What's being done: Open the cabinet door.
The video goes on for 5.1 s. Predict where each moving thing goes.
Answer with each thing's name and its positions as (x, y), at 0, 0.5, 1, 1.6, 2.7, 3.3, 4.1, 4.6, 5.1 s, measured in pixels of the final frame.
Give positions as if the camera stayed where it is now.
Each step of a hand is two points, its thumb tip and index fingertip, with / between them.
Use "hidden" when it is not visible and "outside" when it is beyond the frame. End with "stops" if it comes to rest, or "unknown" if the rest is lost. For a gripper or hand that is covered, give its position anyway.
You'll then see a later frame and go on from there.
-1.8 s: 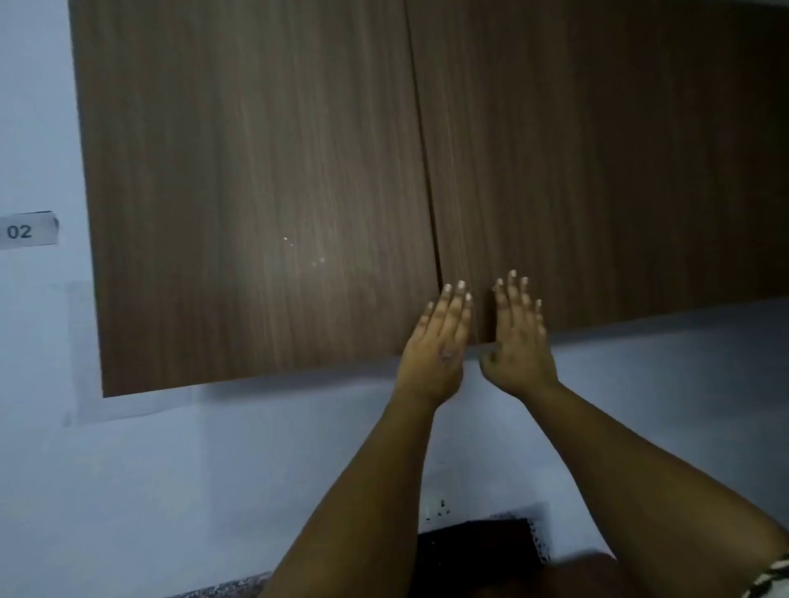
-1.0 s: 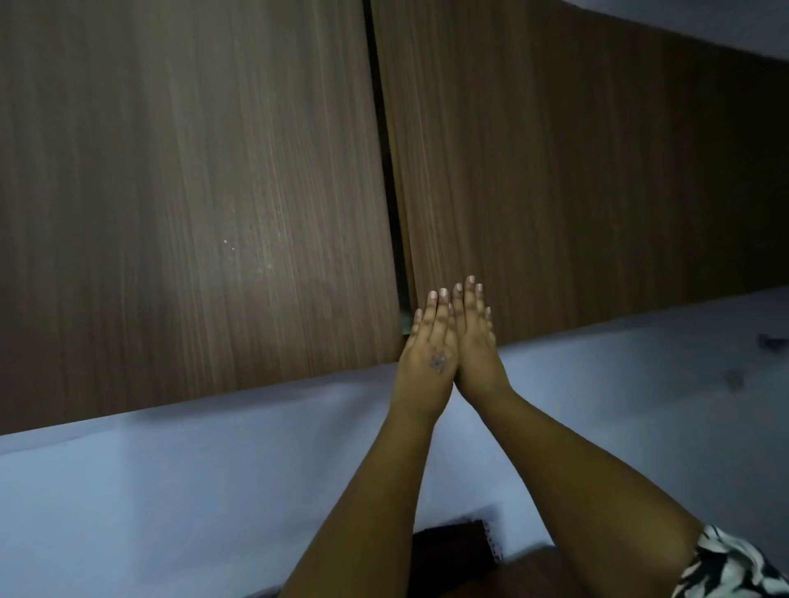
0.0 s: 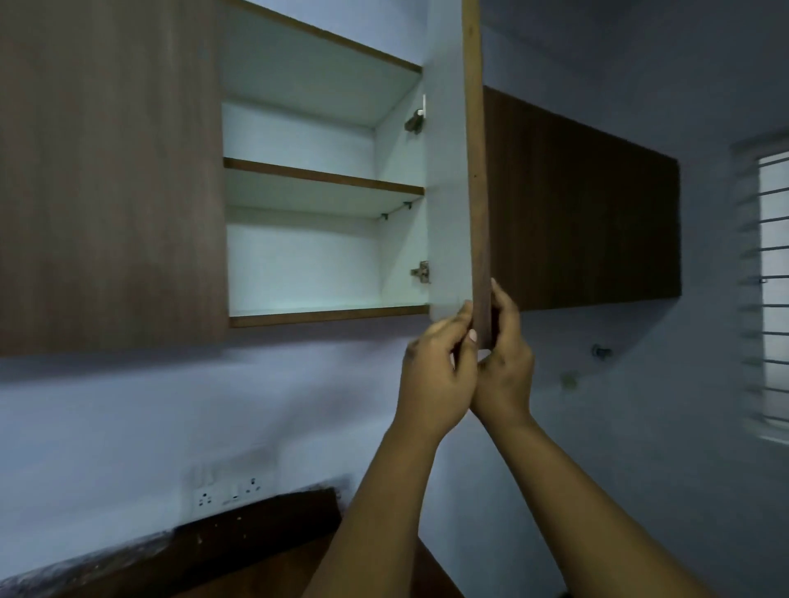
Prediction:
wooden cabinet door: (456, 154) (520, 157) (524, 159) (439, 181) stops
wooden cabinet door: (111, 166) (111, 166) (111, 166) (111, 166) (24, 144) (21, 127) outside outside outside
left hand: (468, 330)/(470, 297) (602, 352)/(602, 310) (622, 365)/(634, 311) (439, 344)/(430, 279) (182, 342)/(188, 296) (173, 353)/(176, 299) outside unknown
right hand: (461, 326)/(490, 282) (615, 323)/(629, 286) (639, 316)/(652, 284) (457, 317)/(464, 285) (208, 275)/(231, 261) (200, 275)/(215, 272) outside unknown

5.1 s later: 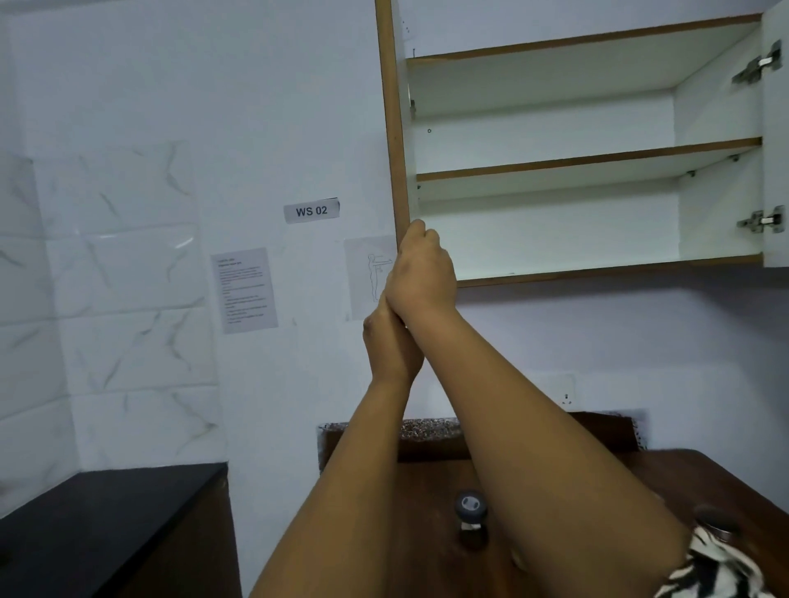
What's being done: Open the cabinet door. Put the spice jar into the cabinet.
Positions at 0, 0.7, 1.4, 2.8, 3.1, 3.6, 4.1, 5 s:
wooden cabinet door: (397, 142) (390, 164) (392, 284) stops
grey-lidded garam masala jar: (528, 534) (528, 534) (528, 534) (515, 470) (511, 429) (488, 405) (494, 396) (504, 374)
left hand: (404, 311)/(413, 322) (397, 313)/(395, 297) (515, 519)/(493, 491) (543, 497)/(500, 477) (517, 442)/(493, 436) (492, 407)/(478, 413) (496, 402)/(488, 395) (504, 378)/(491, 371)
right hand: (407, 263)/(409, 241) (384, 282)/(394, 256) (586, 486)/(579, 492) (505, 458)/(521, 428) (508, 411)/(503, 411) (481, 394)/(481, 392) (487, 377)/(485, 383) (516, 361)/(506, 366)

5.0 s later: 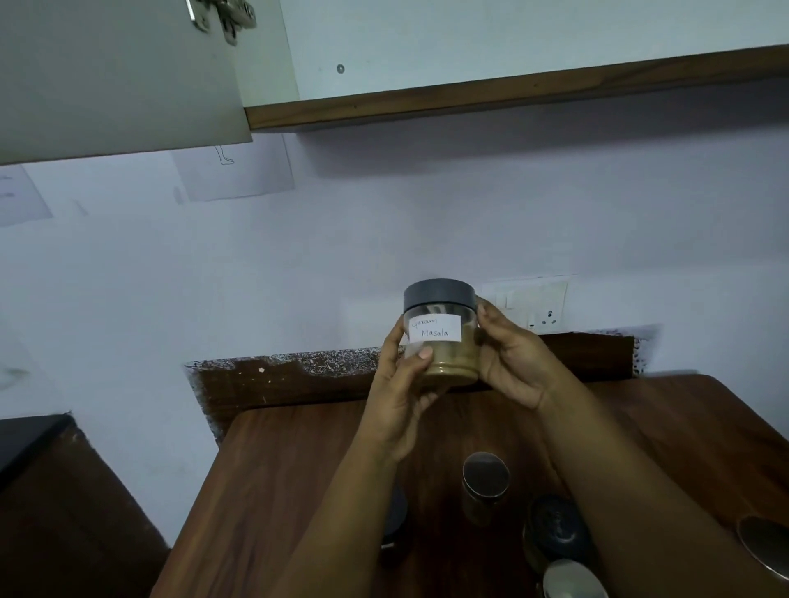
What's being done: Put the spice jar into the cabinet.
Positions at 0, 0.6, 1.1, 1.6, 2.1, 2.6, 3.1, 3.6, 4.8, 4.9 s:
grey-lidded garam masala jar: (441, 333) (437, 249) outside (314, 48) (309, 54) stops
grey-lidded black pepper jar: (394, 520) (394, 520) (394, 520) (394, 520) (394, 520) (394, 520) (394, 520) (394, 520) (385, 470) (392, 460)
left hand: (437, 351)/(419, 318) (439, 298)/(392, 226) (348, 65)/outside (341, 148)/(313, 105) (340, 153)/(314, 101) (336, 155)/(313, 104) (340, 164)/(312, 105) (365, 299)/(324, 243) (359, 494)/(373, 487) (373, 477)/(388, 475)
right hand: (470, 305)/(453, 302) (462, 303)/(470, 190) (371, 44)/outside (327, 89)/outside (320, 96)/(347, 1) (323, 98)/(347, 4) (331, 77)/(372, 26) (391, 245)/(387, 198) (370, 433)/(401, 444) (376, 417)/(398, 434)

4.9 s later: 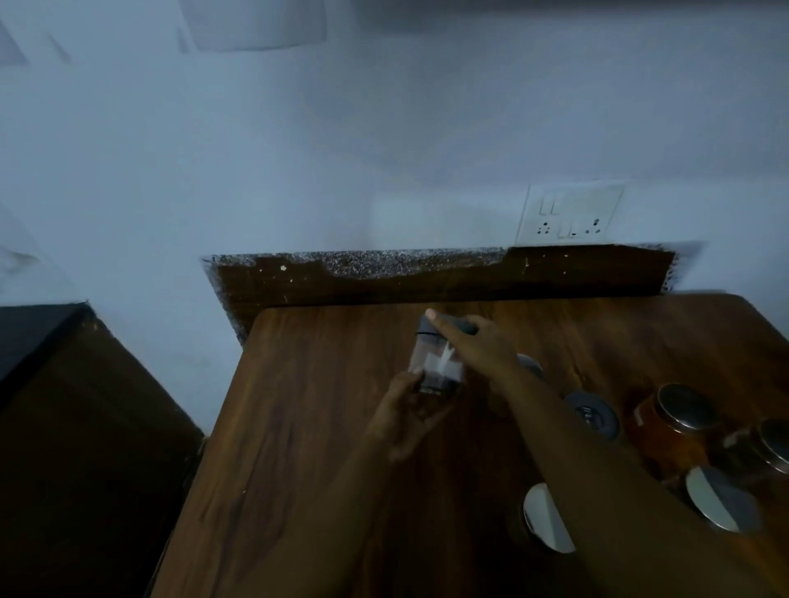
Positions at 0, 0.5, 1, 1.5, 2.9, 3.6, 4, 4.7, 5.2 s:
grey-lidded black pepper jar: (440, 355) (462, 324) (459, 305) (498, 283) outside outside outside outside outside
left hand: (427, 369)/(432, 370) (467, 350)/(437, 323) (463, 331)/(444, 277) (493, 327)/(459, 247) outside outside outside outside outside
right hand: (430, 313)/(445, 331) (449, 290)/(465, 295) (458, 261)/(451, 269) (516, 224)/(473, 243) outside outside outside outside outside

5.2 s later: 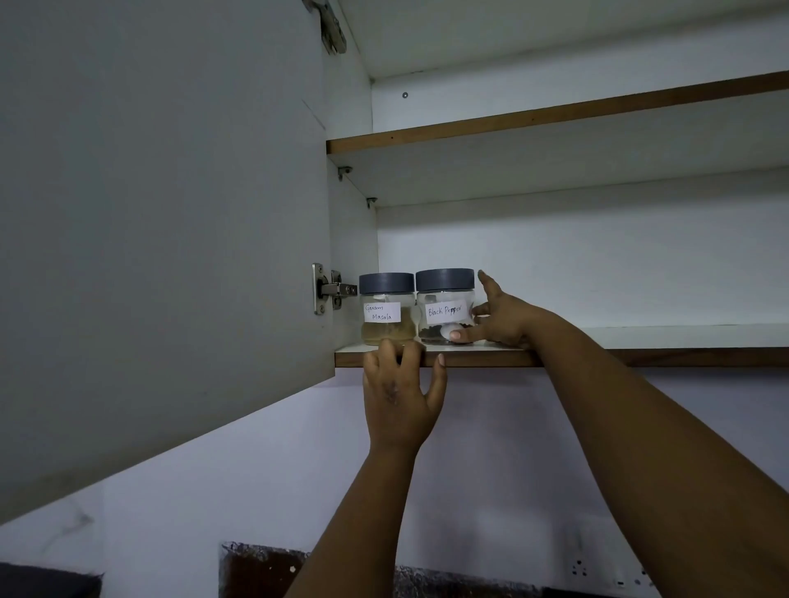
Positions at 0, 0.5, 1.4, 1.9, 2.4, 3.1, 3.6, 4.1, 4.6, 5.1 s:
steel-lidded glass spice jar: hidden hidden outside outside outside outside outside (461, 593) (487, 458) (527, 289)
left hand: (436, 356)/(421, 359) (447, 363)/(417, 363) outside outside outside outside outside/(450, 585) outside/(449, 570) (480, 507)/(457, 454) (525, 322)/(500, 295)
right hand: (450, 340)/(481, 276) (500, 352)/(506, 338) outside outside outside (478, 582)/(468, 572) (506, 582)/(491, 555) (491, 580)/(484, 546) (499, 523)/(526, 416) (533, 334)/(556, 251)

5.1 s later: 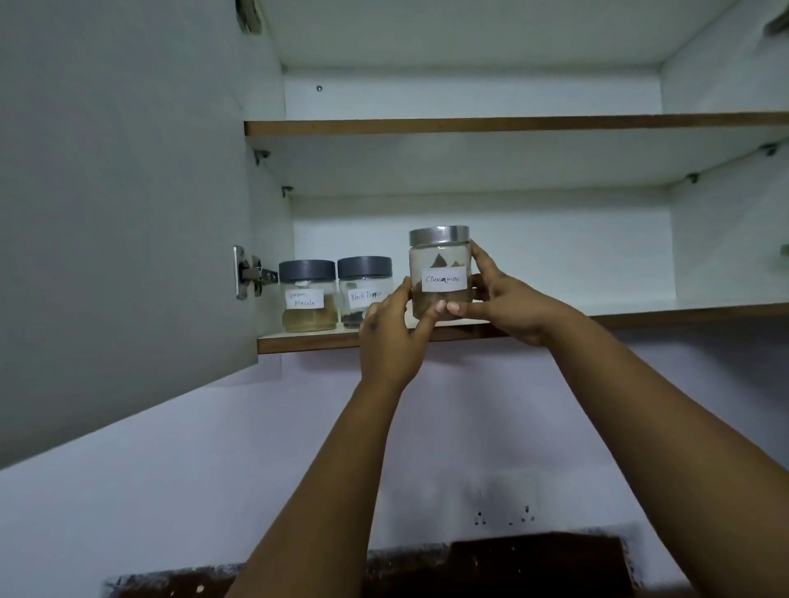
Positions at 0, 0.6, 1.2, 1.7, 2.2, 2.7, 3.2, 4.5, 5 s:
steel-lidded glass spice jar: (440, 273) (419, 287) (419, 287) (420, 286) (420, 286) (420, 286) (420, 286) hidden hidden
left hand: (439, 300)/(417, 279) (418, 322)/(409, 334) (419, 322)/(409, 332) (419, 322)/(409, 332) (419, 325)/(408, 332) (429, 340)/(412, 335) (413, 543)/(390, 504) outside outside
right hand: (445, 311)/(461, 241) (424, 326)/(446, 266) (416, 321)/(443, 276) (415, 323)/(432, 288) (417, 315)/(459, 276) (441, 324)/(459, 328) (459, 547)/(482, 504) outside outside

